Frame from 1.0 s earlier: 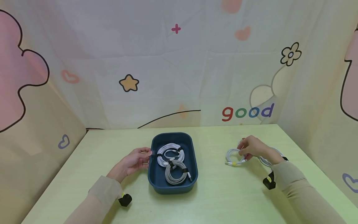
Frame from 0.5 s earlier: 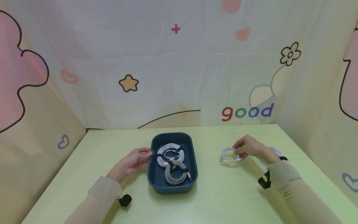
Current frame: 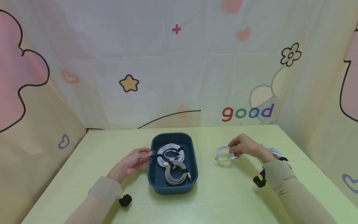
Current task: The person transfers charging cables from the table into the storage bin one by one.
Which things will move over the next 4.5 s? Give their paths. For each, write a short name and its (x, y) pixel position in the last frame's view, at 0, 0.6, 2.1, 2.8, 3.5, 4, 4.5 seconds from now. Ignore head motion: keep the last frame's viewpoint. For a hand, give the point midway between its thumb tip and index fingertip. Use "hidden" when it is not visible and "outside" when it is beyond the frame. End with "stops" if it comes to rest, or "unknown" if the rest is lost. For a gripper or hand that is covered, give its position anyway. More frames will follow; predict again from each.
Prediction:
small white coiled cable with yellow tie: (225, 154) (218, 151) (202, 147) (191, 149) (183, 155) (179, 161) (176, 178)
right hand: (226, 147) (220, 145) (205, 140) (196, 143) (187, 147) (183, 150) (182, 148)

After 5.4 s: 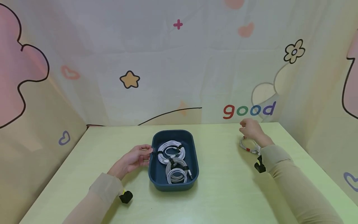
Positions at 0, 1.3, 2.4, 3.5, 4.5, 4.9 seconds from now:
small white coiled cable with red ties: (249, 145) (243, 149) (236, 149) (223, 144) (216, 142) (212, 142)
right hand: (238, 126) (243, 140) (236, 139) (225, 136) (218, 134) (214, 133)

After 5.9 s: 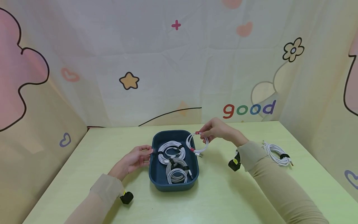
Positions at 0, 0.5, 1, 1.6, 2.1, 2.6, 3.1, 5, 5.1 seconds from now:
small white coiled cable with red ties: (197, 143) (190, 145) (184, 147) (175, 152) (167, 158) (164, 169) stops
right hand: (200, 134) (193, 135) (188, 138) (179, 142) (173, 144) (191, 130) (233, 121) unknown

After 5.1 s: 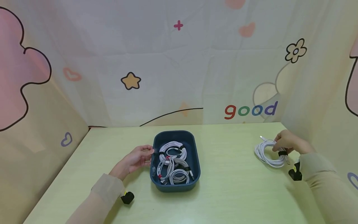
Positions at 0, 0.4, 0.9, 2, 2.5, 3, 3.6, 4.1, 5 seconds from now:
thick white coiled cable with black strap: hidden (266, 152) (256, 148) (244, 143) (239, 142) (234, 141) (227, 140) (220, 138) (206, 136)

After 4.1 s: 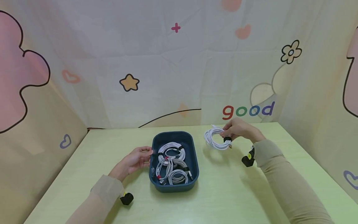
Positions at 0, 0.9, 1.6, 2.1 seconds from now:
thick white coiled cable with black strap: (218, 138) (204, 136) (189, 137) (181, 139)
right hand: (220, 133) (207, 132) (193, 132) (186, 133)

